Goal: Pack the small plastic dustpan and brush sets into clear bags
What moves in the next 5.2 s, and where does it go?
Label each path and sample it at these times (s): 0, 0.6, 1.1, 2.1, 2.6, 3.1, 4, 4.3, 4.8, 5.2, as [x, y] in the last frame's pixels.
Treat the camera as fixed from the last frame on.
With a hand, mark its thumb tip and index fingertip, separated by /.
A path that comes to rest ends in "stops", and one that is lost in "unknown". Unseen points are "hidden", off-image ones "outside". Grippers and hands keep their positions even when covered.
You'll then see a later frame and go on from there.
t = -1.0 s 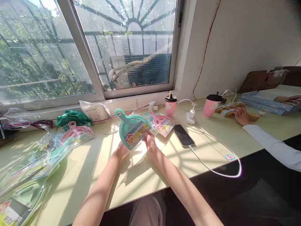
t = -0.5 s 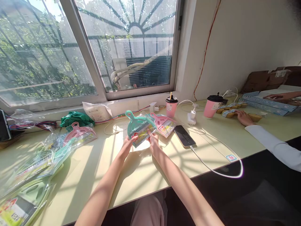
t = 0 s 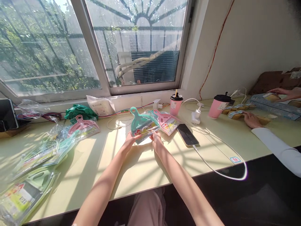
teal dustpan and brush set in clear bag: [143, 126] [127, 125] [135, 128] [138, 127] [144, 122] [140, 123] [162, 121] [151, 119] [139, 122] [139, 122]
left hand: [145, 135]/[141, 130] [124, 130]/[123, 127] unknown

